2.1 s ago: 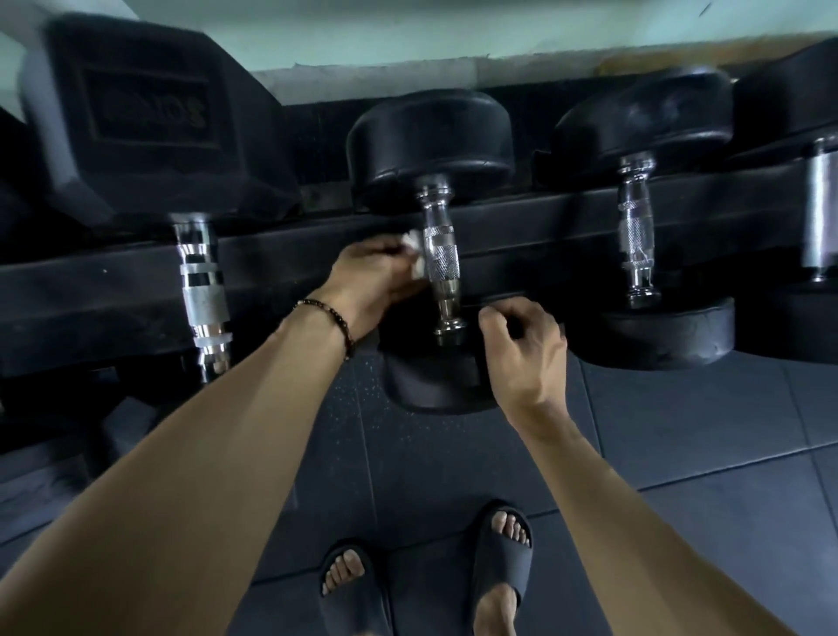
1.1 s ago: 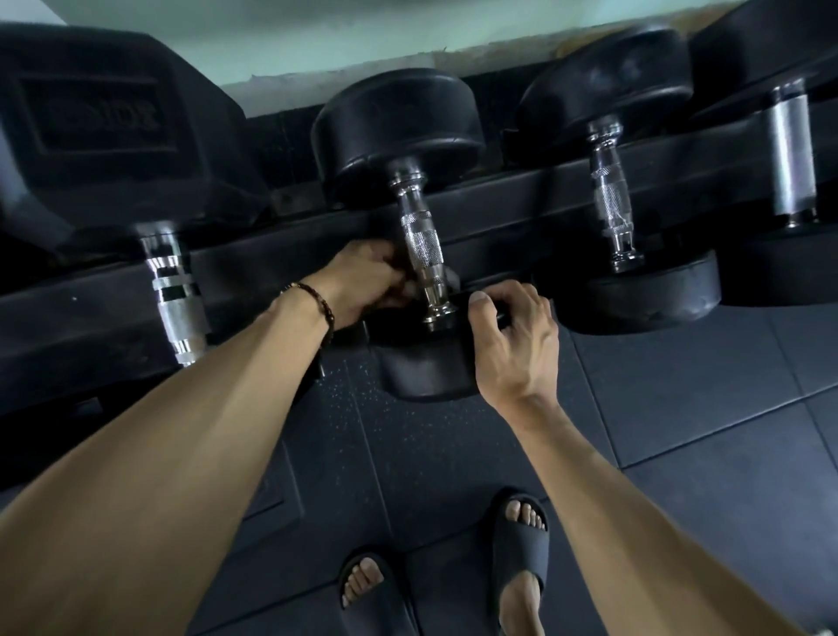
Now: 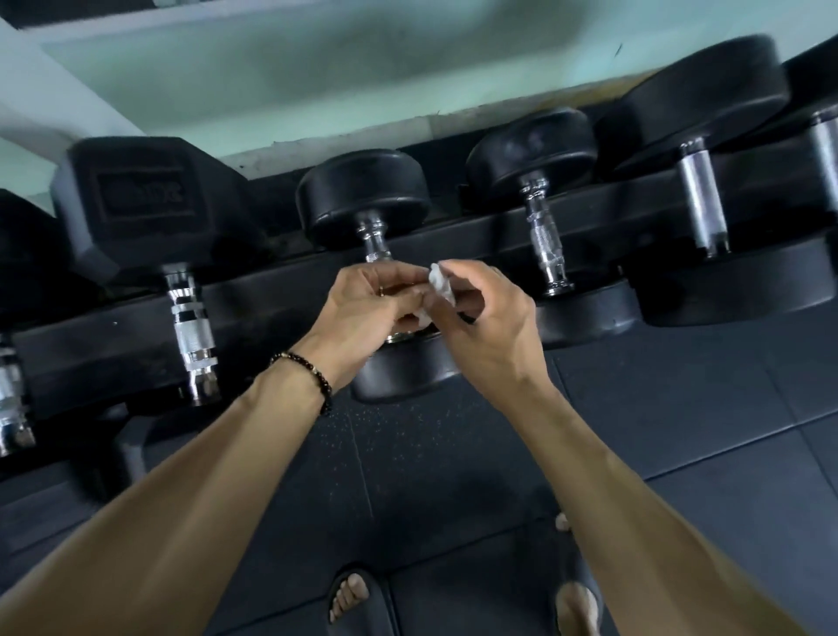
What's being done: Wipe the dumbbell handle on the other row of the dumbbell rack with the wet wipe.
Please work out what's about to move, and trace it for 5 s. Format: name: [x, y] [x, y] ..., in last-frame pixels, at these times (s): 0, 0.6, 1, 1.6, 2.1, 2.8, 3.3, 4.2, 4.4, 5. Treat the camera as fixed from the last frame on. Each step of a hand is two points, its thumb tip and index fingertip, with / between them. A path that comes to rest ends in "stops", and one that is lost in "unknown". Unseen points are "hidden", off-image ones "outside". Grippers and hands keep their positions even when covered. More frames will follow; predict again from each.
white wet wipe: [437, 288] [606, 240] [549, 201] [557, 276] [552, 258] [567, 266] [568, 246] [564, 228] [564, 241] [560, 222]
left hand: [428, 294]/[438, 282] [563, 276]/[556, 275] [561, 275]/[548, 295] [557, 278]/[545, 297] [556, 277]/[544, 299] [542, 276]/[549, 286] stops
right hand: [432, 292]/[431, 270] [608, 227]/[600, 232] [553, 195]/[541, 195] [563, 274]/[550, 279] [552, 253]/[544, 255] [565, 264]/[564, 262] [560, 241]/[564, 246] [564, 216]/[561, 234] [560, 234]/[565, 257] [568, 234]/[559, 239]

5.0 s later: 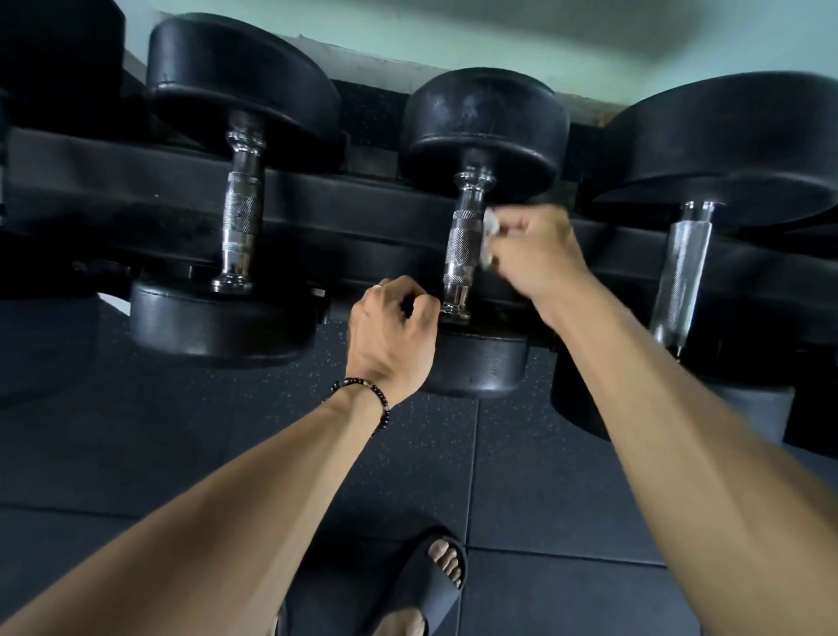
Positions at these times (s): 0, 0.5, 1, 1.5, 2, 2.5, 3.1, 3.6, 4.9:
white wet wipe: [488, 236] [480, 214] [439, 267] [478, 290] [478, 273] [483, 209] [470, 213] [459, 267] [456, 264]
left hand: [418, 297]/[432, 308] [418, 298]/[432, 309] [417, 297]/[430, 311] [417, 297]/[430, 312] [486, 252]/[488, 235] [480, 213]/[488, 212] [466, 214]/[476, 216] [458, 279]/[454, 279] [461, 249]/[446, 254]
right hand: [492, 255]/[479, 256] [486, 245]/[461, 215] [477, 292]/[449, 265] [488, 310]/[463, 299] [483, 277]/[476, 257] [472, 299]/[463, 284] [470, 297]/[462, 296] [472, 303]/[468, 300] [494, 301]/[482, 293]

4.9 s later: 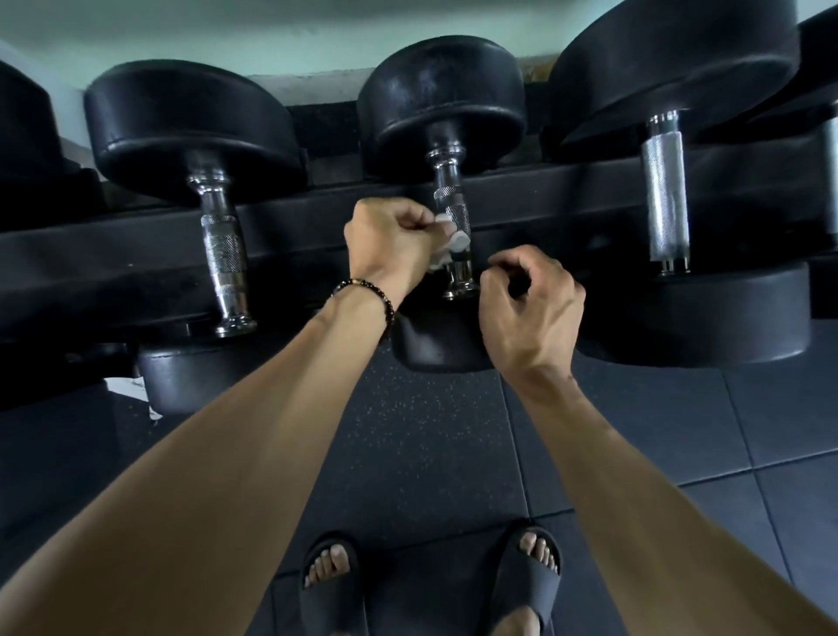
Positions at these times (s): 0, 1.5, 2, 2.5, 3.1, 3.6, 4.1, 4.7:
white wet wipe: [450, 244] [439, 248] [439, 247] [439, 255] [428, 188] [437, 240] [430, 187] [448, 282]
left hand: [451, 227]/[438, 237] [439, 251]/[439, 242] [446, 259]/[447, 245] [440, 273]/[452, 253] [426, 212]/[434, 185] [435, 253]/[462, 230] [429, 218]/[452, 188] [426, 293]/[458, 280]
right hand: [501, 266]/[486, 263] [496, 270]/[486, 272] [491, 265]/[483, 265] [488, 272]/[489, 282] [489, 274]/[488, 292] stops

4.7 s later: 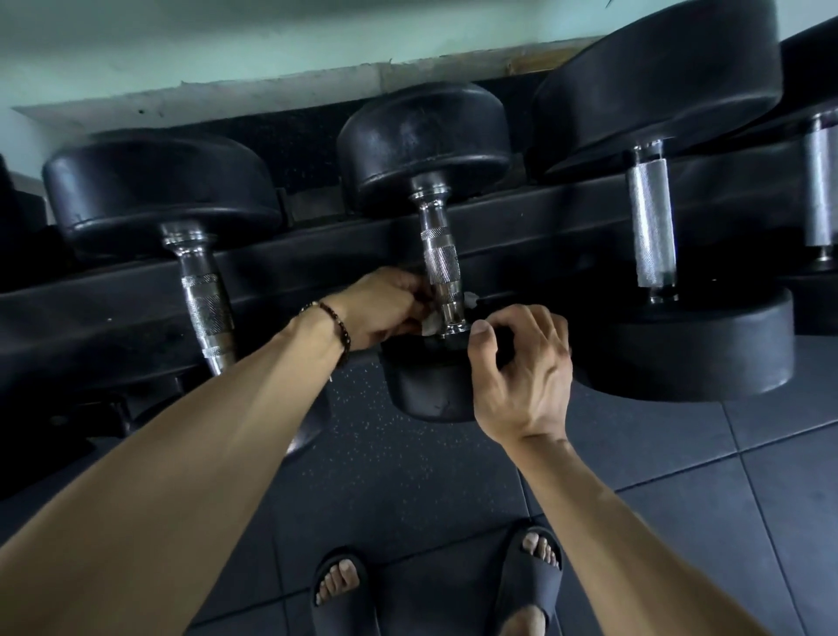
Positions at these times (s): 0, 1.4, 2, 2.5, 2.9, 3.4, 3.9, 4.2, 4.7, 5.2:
white wet wipe: [440, 313] [781, 419] outside outside outside outside [680, 167] [682, 157] [692, 185] [682, 280]
left hand: [419, 326]/[449, 310] [703, 395]/[721, 393] outside outside outside [806, 234]/[810, 244] [728, 277]/[704, 297] [710, 283]/[704, 301] [692, 287]/[692, 304] [692, 289]/[696, 309]
right hand: [483, 321]/[481, 334] outside outside outside outside [837, 241]/outside [682, 168]/[676, 170] [681, 154]/[680, 163] [686, 177]/[697, 191] [674, 282]/[692, 274]

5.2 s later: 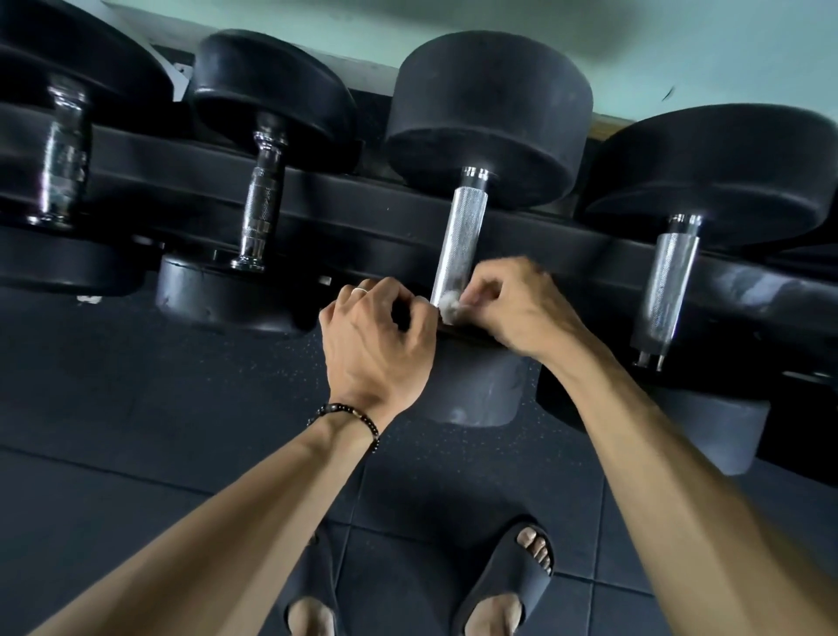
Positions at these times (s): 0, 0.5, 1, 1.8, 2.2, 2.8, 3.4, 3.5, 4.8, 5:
white wet wipe: [453, 307] [468, 273] [470, 260] [484, 201] [483, 193] [473, 266] [486, 214] [468, 290] [492, 205] [464, 277]
right hand: [444, 305]/[466, 306] [466, 276]/[475, 273] [476, 263]/[475, 265] [498, 197]/[484, 197] [501, 194]/[484, 197] [470, 261]/[465, 286] [478, 212]/[466, 214] [467, 290]/[459, 300] [481, 219]/[481, 194] [464, 291]/[450, 274]

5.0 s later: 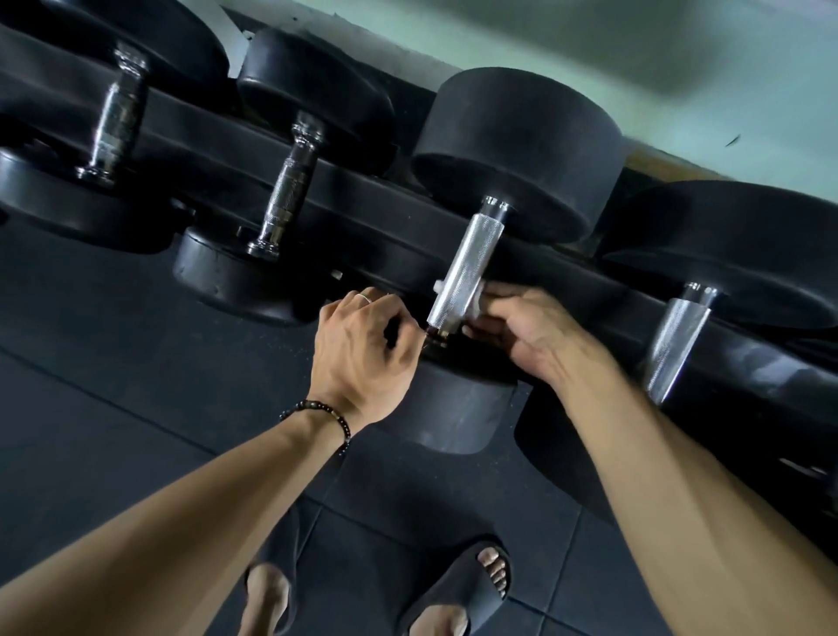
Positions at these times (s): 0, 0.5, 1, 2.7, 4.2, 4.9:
white wet wipe: [469, 299] [450, 270] [465, 225] [481, 219] [447, 288] [432, 326]
left hand: [404, 316]/[404, 339] [402, 317]/[405, 338] [401, 316]/[404, 339] [483, 223]/[474, 232] [458, 302]/[457, 294] [446, 326]/[434, 314]
right hand: [465, 313]/[457, 293] [469, 290]/[453, 266] [482, 258]/[462, 227] [486, 351]/[473, 351] stops

